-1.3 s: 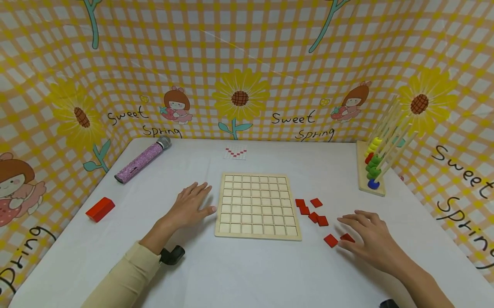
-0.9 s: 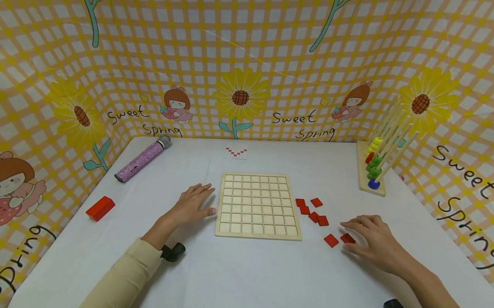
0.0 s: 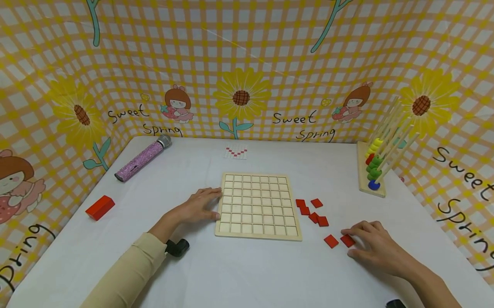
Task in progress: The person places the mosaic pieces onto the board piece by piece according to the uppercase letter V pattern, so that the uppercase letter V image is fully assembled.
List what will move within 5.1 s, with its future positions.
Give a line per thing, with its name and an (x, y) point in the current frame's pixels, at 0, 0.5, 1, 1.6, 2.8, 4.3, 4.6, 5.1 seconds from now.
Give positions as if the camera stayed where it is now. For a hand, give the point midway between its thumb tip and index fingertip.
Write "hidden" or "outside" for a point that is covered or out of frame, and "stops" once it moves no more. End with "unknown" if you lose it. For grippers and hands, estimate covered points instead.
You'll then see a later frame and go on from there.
red square mosaic tile: (347, 240) (348, 241) (348, 241) (341, 237) (275, 221) (258, 219) stops
right hand: (355, 242) (358, 240) (359, 239) (352, 236) (290, 219) (272, 217) stops

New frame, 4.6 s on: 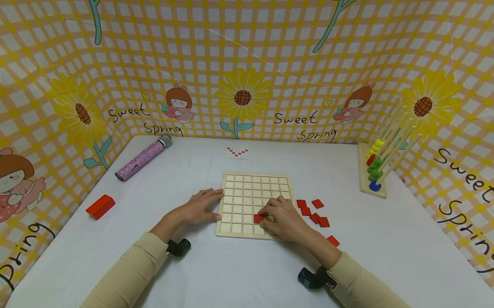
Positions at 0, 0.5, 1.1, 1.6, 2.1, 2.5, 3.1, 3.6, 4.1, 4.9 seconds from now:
red square mosaic tile: (323, 222) (323, 222) (323, 222) (323, 222) (323, 222) (323, 222) (324, 223) (324, 224) (323, 222) (293, 216)
right hand: (273, 218) (273, 217) (296, 214) (320, 218) (332, 221) (335, 221) (337, 223) (338, 224) (335, 222) (307, 214)

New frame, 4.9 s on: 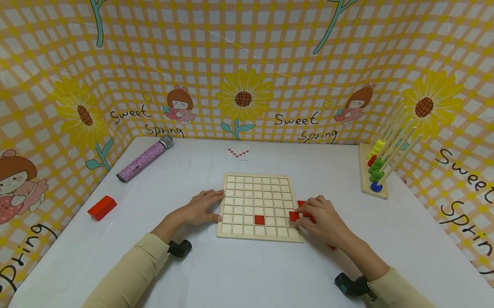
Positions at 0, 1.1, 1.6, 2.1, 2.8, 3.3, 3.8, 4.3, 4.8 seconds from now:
red square mosaic tile: (294, 216) (255, 210) (249, 209) stops
right hand: (308, 215) (270, 209) (264, 209) (263, 209) (264, 210) (280, 209) (308, 212) (323, 216) (328, 218)

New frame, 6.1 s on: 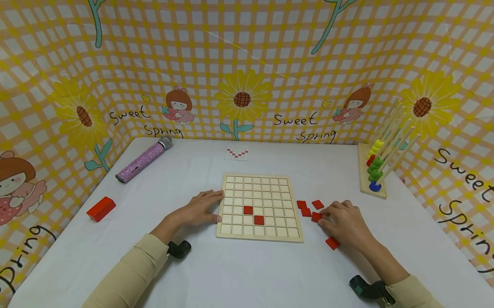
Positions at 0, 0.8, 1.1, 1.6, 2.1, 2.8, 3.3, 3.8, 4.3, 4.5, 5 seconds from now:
red square mosaic tile: (316, 217) (286, 208) (270, 206) (251, 203) (241, 201) stops
right hand: (331, 217) (302, 208) (286, 207) (266, 203) (256, 200) (254, 201) (254, 201) (260, 199) (285, 199) (297, 200) (320, 205)

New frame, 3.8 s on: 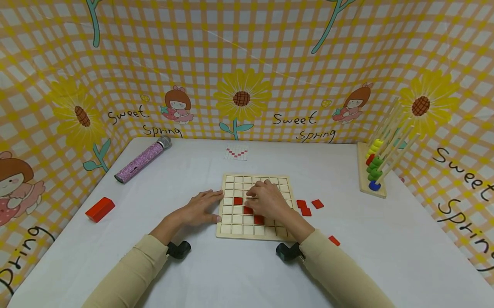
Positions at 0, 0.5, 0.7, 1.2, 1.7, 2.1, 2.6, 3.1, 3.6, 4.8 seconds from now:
red square mosaic tile: (317, 204) (317, 204) (317, 204) (317, 204) (317, 204) (317, 204) (318, 205) (317, 206) (302, 206) (241, 196)
right hand: (260, 198) (284, 199) (297, 200) (320, 204) (326, 204) (328, 205) (332, 206) (332, 206) (317, 208) (257, 196)

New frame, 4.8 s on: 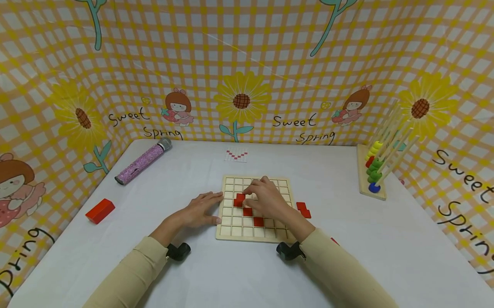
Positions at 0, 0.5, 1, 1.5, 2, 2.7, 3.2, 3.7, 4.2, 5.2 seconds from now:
red square mosaic tile: (241, 198) (230, 193) stops
red square mosaic tile: (335, 241) (335, 241) (335, 241) (335, 241) (335, 241) (335, 241) (335, 241) (334, 243) (333, 244) (319, 239)
right hand: (256, 197) (247, 193) (246, 193) (245, 194) (246, 193) (272, 196) (302, 211) (331, 234) (344, 243) (334, 238)

